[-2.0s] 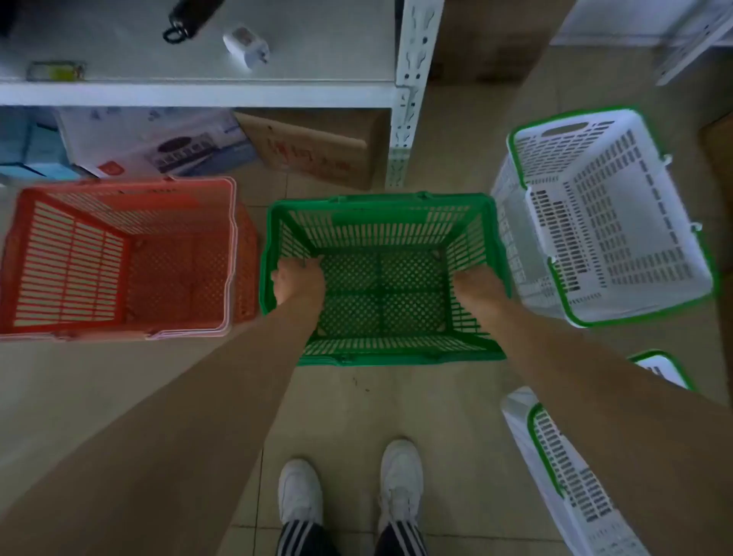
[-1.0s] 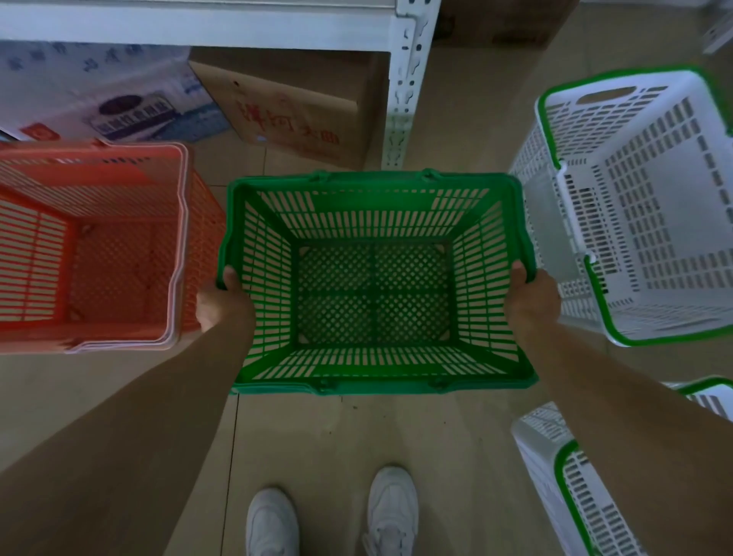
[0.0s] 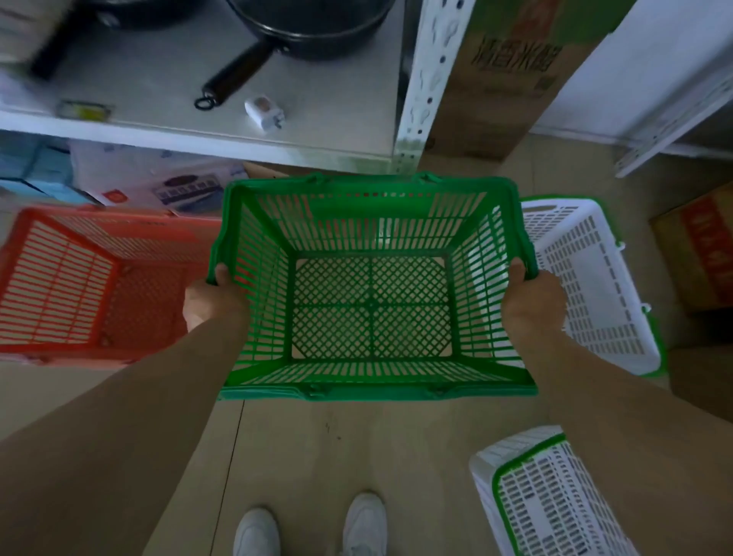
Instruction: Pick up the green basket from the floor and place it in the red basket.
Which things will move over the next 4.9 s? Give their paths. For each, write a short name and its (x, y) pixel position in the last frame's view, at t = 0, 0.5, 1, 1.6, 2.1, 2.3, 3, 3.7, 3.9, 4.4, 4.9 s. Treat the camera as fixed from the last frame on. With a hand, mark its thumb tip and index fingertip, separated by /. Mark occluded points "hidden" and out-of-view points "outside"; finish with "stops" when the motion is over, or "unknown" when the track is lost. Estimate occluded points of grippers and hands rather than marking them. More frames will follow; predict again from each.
green plastic basket: (372, 292) (309, 269) (175, 267) (46, 264) (54, 265) (79, 273) (131, 289) (144, 295) (153, 299) (216, 306) (276, 309)
red plastic basket: (114, 287) (114, 287) (114, 287) (114, 287) (114, 287) (114, 287) (114, 287) (114, 287) (187, 311) (226, 314) (269, 314)
left hand: (217, 267)/(218, 288) (83, 235)/(105, 273) outside outside outside outside outside outside outside (60, 278)/(68, 298) (136, 271)/(138, 294)
right hand: (523, 258)/(523, 288) (487, 199)/(495, 243) (334, 181)/(354, 233) (164, 190)/(201, 239) (151, 210)/(189, 249) (170, 226)/(201, 260) (211, 252)/(230, 278) (216, 266)/(236, 275) (227, 268)/(243, 277) (293, 286)/(307, 299) (358, 295)/(370, 308)

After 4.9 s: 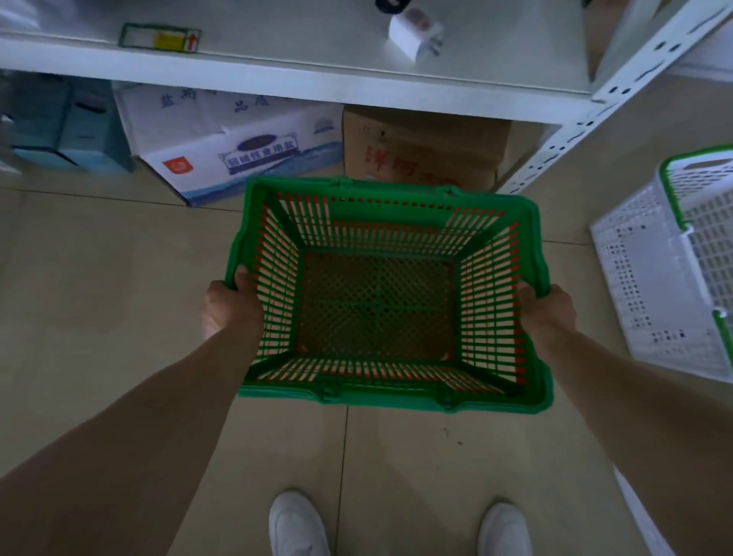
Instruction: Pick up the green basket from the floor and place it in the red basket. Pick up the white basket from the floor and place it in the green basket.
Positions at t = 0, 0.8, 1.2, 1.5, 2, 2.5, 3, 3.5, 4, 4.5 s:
green plastic basket: (385, 298) (420, 297) (405, 281) stops
red plastic basket: (380, 306) (429, 309) (589, 349) stops
white basket with green handles: (641, 516) (641, 516) (641, 516) (641, 516) (641, 516) (641, 516) (641, 516) (641, 516) outside outside
left hand: (237, 263)/(234, 292) (294, 271)/(281, 294) (375, 249)/(346, 233) (518, 295)/(528, 299) outside outside outside outside outside outside
right hand: (524, 282)/(531, 297) (578, 280)/(577, 295) (604, 266)/(621, 258) (618, 285)/(592, 303) outside/(729, 406) outside outside outside outside outside

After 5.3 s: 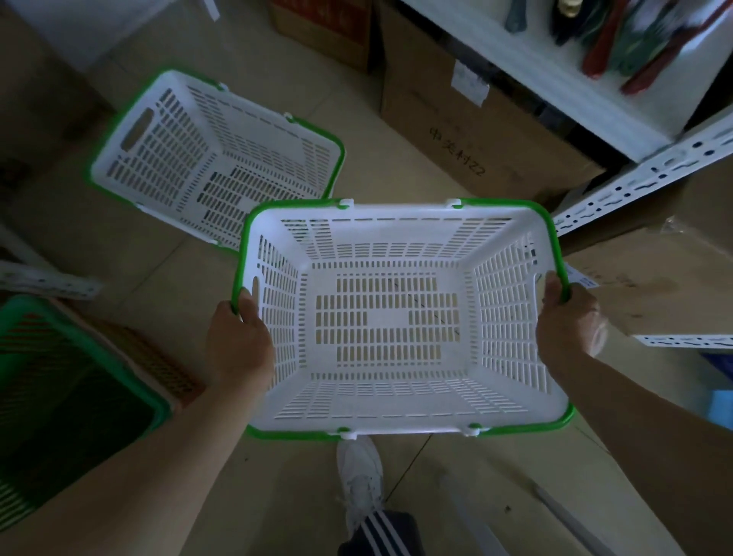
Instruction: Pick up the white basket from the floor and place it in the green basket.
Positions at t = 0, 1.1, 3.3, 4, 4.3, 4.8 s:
white basket with green handles: (395, 318) (59, 346) (15, 464) (8, 456) stops
left hand: (238, 289)/(250, 315) outside outside outside outside outside
right hand: (561, 269)/(554, 302) (244, 140)/(320, 185) (44, 338)/(87, 341) (57, 335)/(79, 326) (50, 333)/(78, 321) (77, 314)/(117, 316)

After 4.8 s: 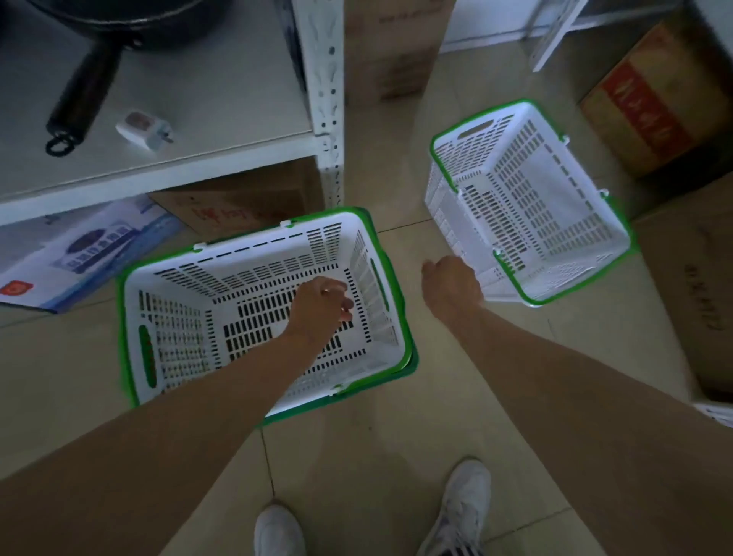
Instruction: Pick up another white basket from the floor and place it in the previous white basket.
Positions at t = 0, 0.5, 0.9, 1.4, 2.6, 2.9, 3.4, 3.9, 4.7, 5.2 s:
white basket with green handles: (525, 204) (525, 204) (525, 204) (525, 204) (524, 205) (529, 208) (528, 228) (560, 216) (650, 187) (625, 181)
left hand: (335, 292)/(346, 291) (490, 245)/(492, 247) (542, 209)/(546, 213) (527, 156)/(517, 171) (497, 122)/(476, 111) (486, 131)/(464, 122) (447, 174)/(427, 178) (473, 152)/(446, 165) (502, 98)/(470, 128) (394, 101)/(361, 122)
right hand: (434, 258)/(440, 273) (556, 272)/(546, 292) (609, 258)/(589, 279) (574, 221)/(550, 242) (601, 269)/(591, 283) (621, 256)/(613, 267) (629, 264)/(619, 280) (678, 243)/(664, 263) outside outside

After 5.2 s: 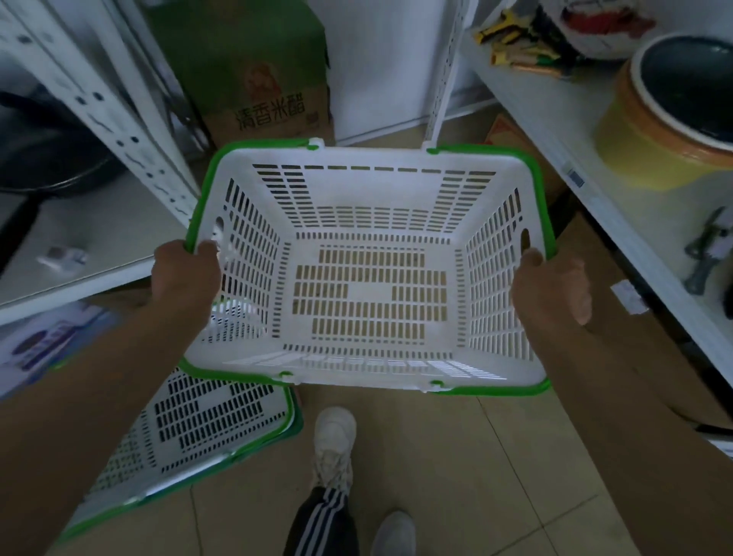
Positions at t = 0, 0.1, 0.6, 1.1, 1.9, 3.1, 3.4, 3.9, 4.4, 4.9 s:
green plastic basket: (281, 433) (281, 433) (281, 433) (281, 433) (281, 433) (281, 433) (235, 488) (271, 494) (357, 451) (405, 380)
white basket with green handles: (183, 418) (183, 418) (183, 418) (183, 418) (183, 418) (183, 418) (208, 401) (241, 407) (333, 364) (392, 298)
white basket with green handles: (369, 279) (341, 287) (116, 360) (77, 392) (141, 402) (169, 398) (170, 398) (212, 402) (321, 349) (394, 278)
left hand: (207, 240)/(197, 251) (166, 258)/(162, 267) outside outside (7, 444)/(19, 453) (65, 426)/(77, 437) (63, 427)/(72, 439) (104, 433)/(107, 446) (218, 354)/(217, 374) (295, 264)/(289, 281)
right hand: (541, 245)/(553, 260) (517, 243)/(532, 256) (299, 280)/(318, 295) (225, 302)/(248, 312) (260, 335)/(275, 339) (258, 346)/(289, 354) (260, 346)/(280, 357) (297, 346)/(321, 355) (406, 310)/(422, 324) (494, 246)/(502, 273)

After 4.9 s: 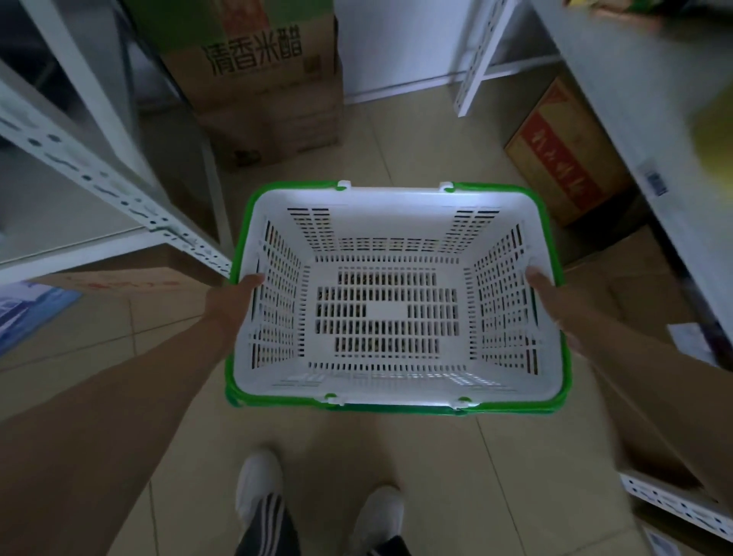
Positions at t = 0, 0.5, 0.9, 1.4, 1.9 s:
green plastic basket: (395, 409) (385, 304) (358, 258) (353, 246) (349, 252)
white basket with green handles: (389, 312) (382, 186) (343, 141) (321, 141) (316, 153)
white basket with green handles: (392, 302) (384, 214) (350, 178) (331, 178) (326, 185)
left hand: (263, 273)/(257, 291) (272, 190)/(257, 214) (244, 172)/(241, 188) (233, 181)/(228, 208) (225, 196)/(222, 215)
right hand: (531, 273)/(533, 299) (497, 177)/(504, 201) (447, 135)/(455, 166) (414, 124)/(425, 151) (404, 133)/(417, 157)

